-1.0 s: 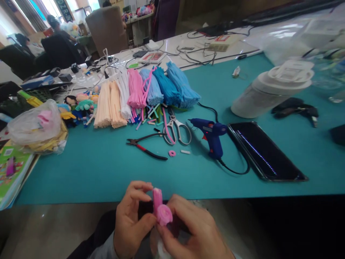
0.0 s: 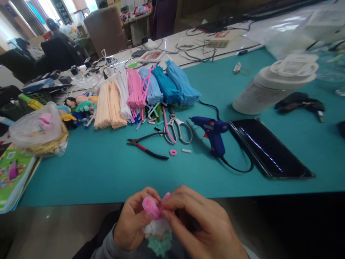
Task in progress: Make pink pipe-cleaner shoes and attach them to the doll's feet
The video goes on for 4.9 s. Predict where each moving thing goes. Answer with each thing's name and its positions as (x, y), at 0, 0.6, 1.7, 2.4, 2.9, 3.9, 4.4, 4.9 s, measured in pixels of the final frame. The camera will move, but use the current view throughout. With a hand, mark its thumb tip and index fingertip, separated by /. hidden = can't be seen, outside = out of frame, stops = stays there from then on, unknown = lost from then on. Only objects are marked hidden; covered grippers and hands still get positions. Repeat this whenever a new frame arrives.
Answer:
pipe-cleaner doll with pink legs and green hair: (157, 224) (159, 215) (164, 211) (170, 215) (169, 215) (174, 237) (175, 240) (177, 242)
pink pipe-cleaner ring: (149, 205) (153, 210) (158, 216) (169, 227) (169, 227) (159, 208) (164, 212) (164, 212)
left hand: (152, 214)/(154, 210) (156, 213)/(155, 209) (156, 226)/(159, 210) (172, 237)/(173, 224) (173, 235)/(171, 225) (157, 211)/(160, 204) (163, 216)/(164, 209) (164, 220)/(162, 209)
right hand: (169, 204)/(163, 212) (166, 211)/(165, 222) (169, 208)/(167, 221) (175, 220)/(188, 240) (172, 217)/(186, 232) (175, 207)/(173, 220) (175, 208)/(179, 224) (175, 208)/(180, 228)

